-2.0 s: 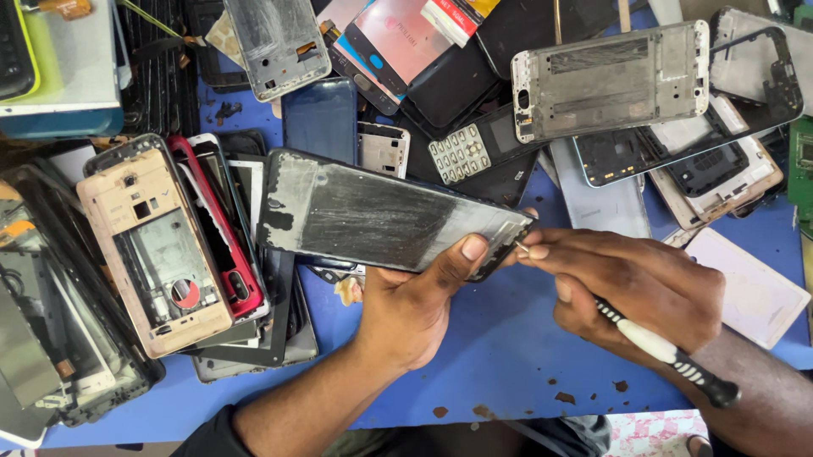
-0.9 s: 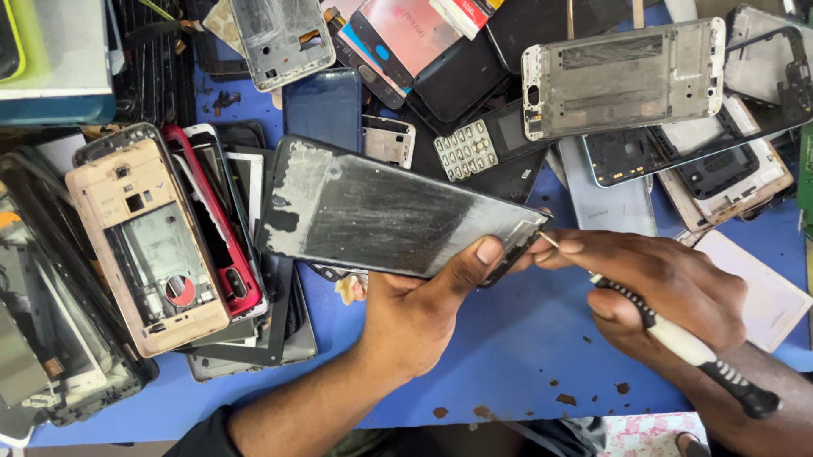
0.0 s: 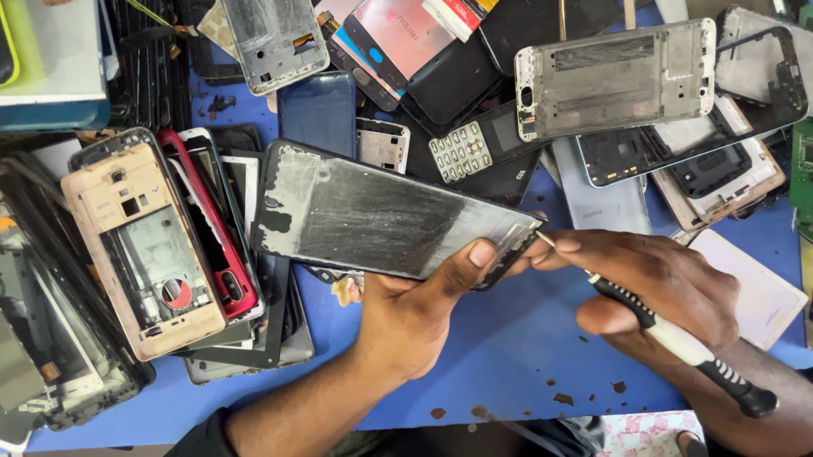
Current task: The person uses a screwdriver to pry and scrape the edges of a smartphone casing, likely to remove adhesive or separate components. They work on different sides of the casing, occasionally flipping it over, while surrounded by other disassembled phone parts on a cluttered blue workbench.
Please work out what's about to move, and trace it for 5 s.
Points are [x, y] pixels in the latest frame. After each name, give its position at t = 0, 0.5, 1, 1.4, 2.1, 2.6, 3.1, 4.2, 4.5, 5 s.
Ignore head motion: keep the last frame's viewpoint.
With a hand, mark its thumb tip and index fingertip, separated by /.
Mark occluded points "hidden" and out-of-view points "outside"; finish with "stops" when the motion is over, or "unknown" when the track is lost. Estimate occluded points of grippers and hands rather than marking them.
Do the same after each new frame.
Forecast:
right hand: [569, 306]/[564, 234] [558, 333]/[558, 240] [562, 325]/[561, 251] [556, 312]/[572, 238] [564, 277]/[553, 247] [595, 285]/[579, 241] [604, 300]/[575, 254] [585, 328]/[540, 239] [608, 336]/[569, 269] [610, 338]/[567, 262]

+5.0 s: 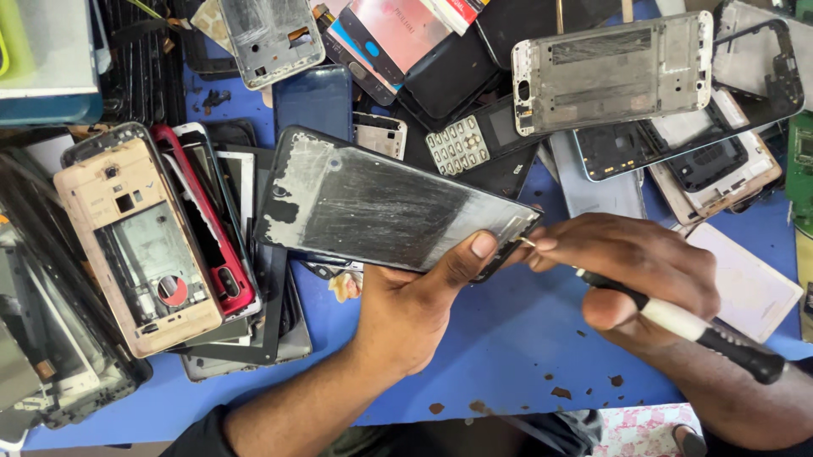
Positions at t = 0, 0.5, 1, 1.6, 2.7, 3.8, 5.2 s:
black and silver smartphone mid-frame: [390, 207] [390, 205] [389, 203] [378, 187] [380, 198] [382, 193] [384, 191]
black and white screwdriver: [650, 308] [647, 304] [652, 296] [645, 311] [601, 332] [602, 320] [603, 321]
left hand: [486, 244]/[496, 224] [485, 246]/[497, 229] [487, 244]/[499, 226] [459, 214]/[471, 184] [466, 233]/[465, 209] [474, 235]/[472, 222] [476, 235]/[473, 215]
right hand: [603, 326]/[561, 252] [595, 322]/[548, 244] [608, 317]/[556, 247] [579, 288]/[563, 255] [511, 334]/[516, 288] [531, 276]/[530, 267] [529, 290]/[528, 278]

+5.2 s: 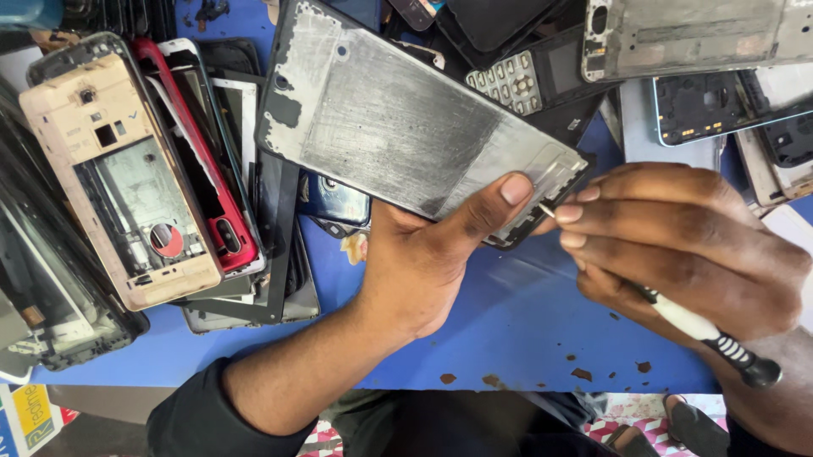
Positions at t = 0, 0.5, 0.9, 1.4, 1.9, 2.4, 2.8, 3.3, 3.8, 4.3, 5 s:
black and silver smartphone mid-frame: [409, 127] [417, 127] [418, 125] [417, 129] [419, 126] [421, 127] [414, 126] [415, 126] [414, 127] [413, 124] [425, 131]
black and white screwdriver: [661, 301] [667, 302] [664, 303] [662, 301] [658, 302] [667, 299] [644, 308] [639, 308] [632, 304] [626, 305] [745, 251]
left hand: [516, 188]/[514, 164] [521, 195]/[520, 179] [518, 191]/[521, 173] [513, 190]/[519, 174] [519, 187]/[521, 157] [523, 190]/[523, 162] [521, 185]/[527, 155] [518, 187]/[525, 158] [517, 184]/[523, 156] [512, 181]/[516, 156] [526, 192]/[532, 156]
right hand: [569, 257]/[573, 244] [574, 248]/[583, 236] [573, 259]/[579, 247] [549, 246]/[538, 212] [563, 246]/[584, 237] [569, 231]/[578, 222] [553, 251]/[572, 247] [547, 248]/[560, 241] [546, 240]/[552, 237] [537, 248]/[541, 241] [656, 182]/[685, 154]

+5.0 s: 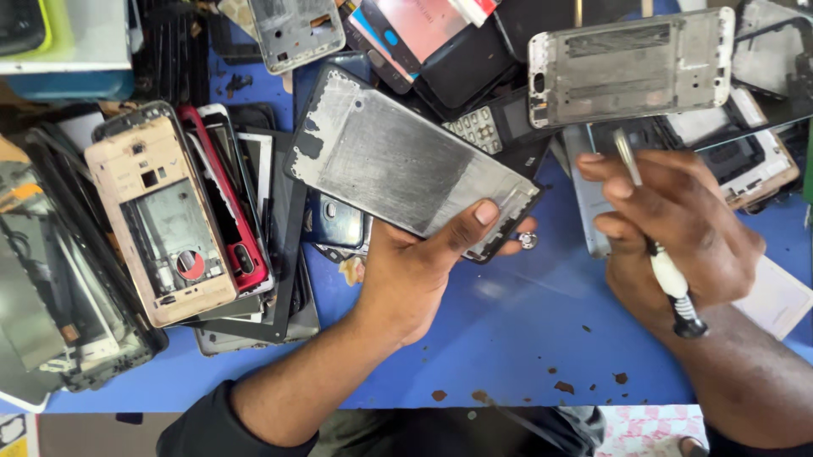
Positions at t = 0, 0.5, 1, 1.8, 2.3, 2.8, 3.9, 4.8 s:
black and silver smartphone mid-frame: [406, 164] [439, 181] [476, 175] [464, 184] [462, 188] [452, 187] [556, 236] [490, 171]
black and white screwdriver: [658, 244] [627, 239] [656, 218] [593, 264] [633, 242] [635, 248] [709, 213] [666, 319]
left hand: [488, 208]/[494, 182] [514, 248]/[511, 218] [451, 203]/[462, 174] [475, 192]/[484, 192] [460, 202]/[471, 176] [441, 199]/[453, 173] [513, 241]/[521, 214] [447, 190]/[454, 160]
right hand: [589, 197]/[602, 172] [552, 222]/[572, 204] [591, 189]/[606, 181] [536, 245]/[532, 238] [572, 211]/[578, 202] [569, 219]/[579, 207] [635, 190]/[669, 176] [647, 281]/[592, 250]

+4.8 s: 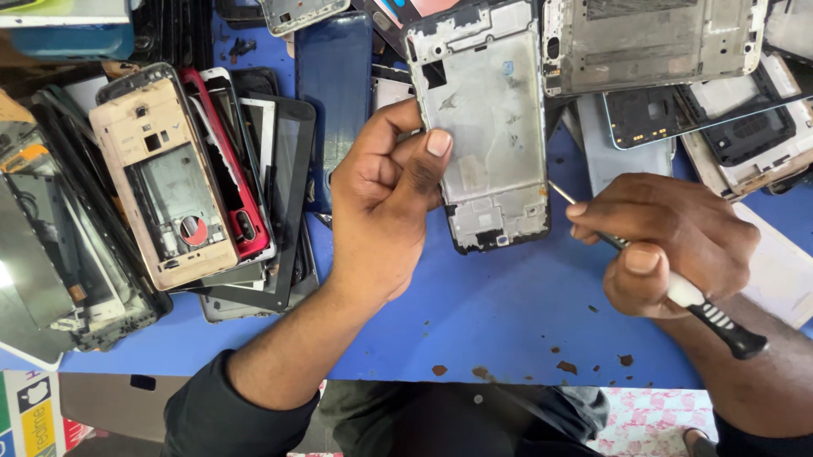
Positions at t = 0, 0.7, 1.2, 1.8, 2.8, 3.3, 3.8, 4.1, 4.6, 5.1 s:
black and silver smartphone mid-frame: [485, 124] [439, 103] [427, 103] [419, 113] [424, 119] [423, 120] [422, 123] [423, 122] [436, 127] [418, 131]
black and white screwdriver: [654, 269] [601, 263] [584, 249] [581, 253] [598, 266] [591, 259] [574, 252] [604, 243] [627, 239] [582, 252]
left hand: [440, 142]/[449, 114] [447, 156]/[456, 100] [453, 156]/[482, 123] [451, 163]/[478, 125] [456, 170]/[485, 135] [462, 170]/[490, 135] [464, 174]/[493, 136] [462, 169]/[488, 130] [464, 170]/[491, 129] [472, 179]/[484, 137]
right hand: [635, 227]/[585, 203] [548, 245]/[573, 207] [543, 212]/[552, 198] [531, 213]/[546, 200] [556, 230]/[571, 226] [558, 213]/[563, 208] [534, 208]/[539, 192] [553, 208]/[566, 196] [556, 213]/[565, 198] [526, 209]/[537, 199]

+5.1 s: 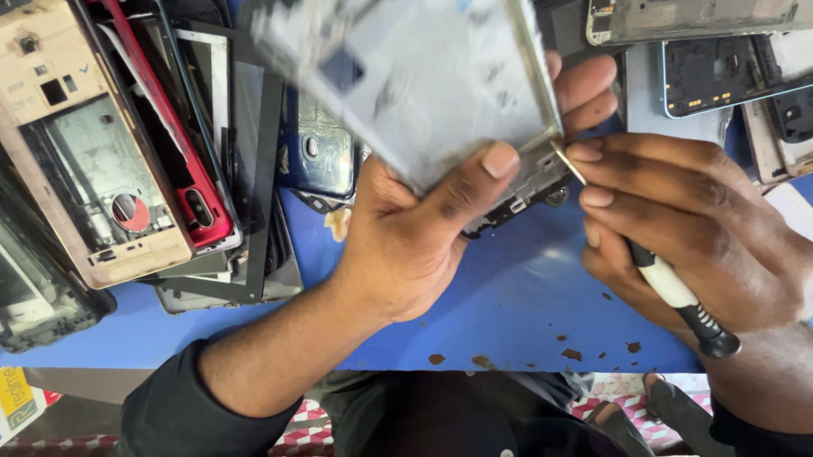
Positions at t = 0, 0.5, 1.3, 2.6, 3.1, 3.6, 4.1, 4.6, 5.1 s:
black and silver smartphone mid-frame: [432, 83] [424, 95] [428, 102] [423, 97] [424, 100] [441, 116] [460, 123] [495, 126] [499, 123]
black and white screwdriver: [642, 256] [637, 264] [630, 266] [648, 272] [658, 280] [687, 317] [711, 329] [727, 345] [722, 346]
left hand: [507, 157]/[521, 95] [508, 156]/[519, 105] [506, 165]/[520, 117] [492, 160]/[511, 117] [492, 160]/[520, 117] [502, 189]/[525, 187] [511, 218]/[514, 187] [520, 218]/[518, 158] [523, 217]/[518, 161]
right hand: [565, 193]/[589, 185] [581, 208]/[597, 194] [575, 217]/[584, 191] [578, 225]/[586, 204] [621, 237]/[632, 228] [618, 286]/[625, 261] [690, 324]/[655, 274] [698, 433]/[663, 300] [646, 368]/[655, 284]

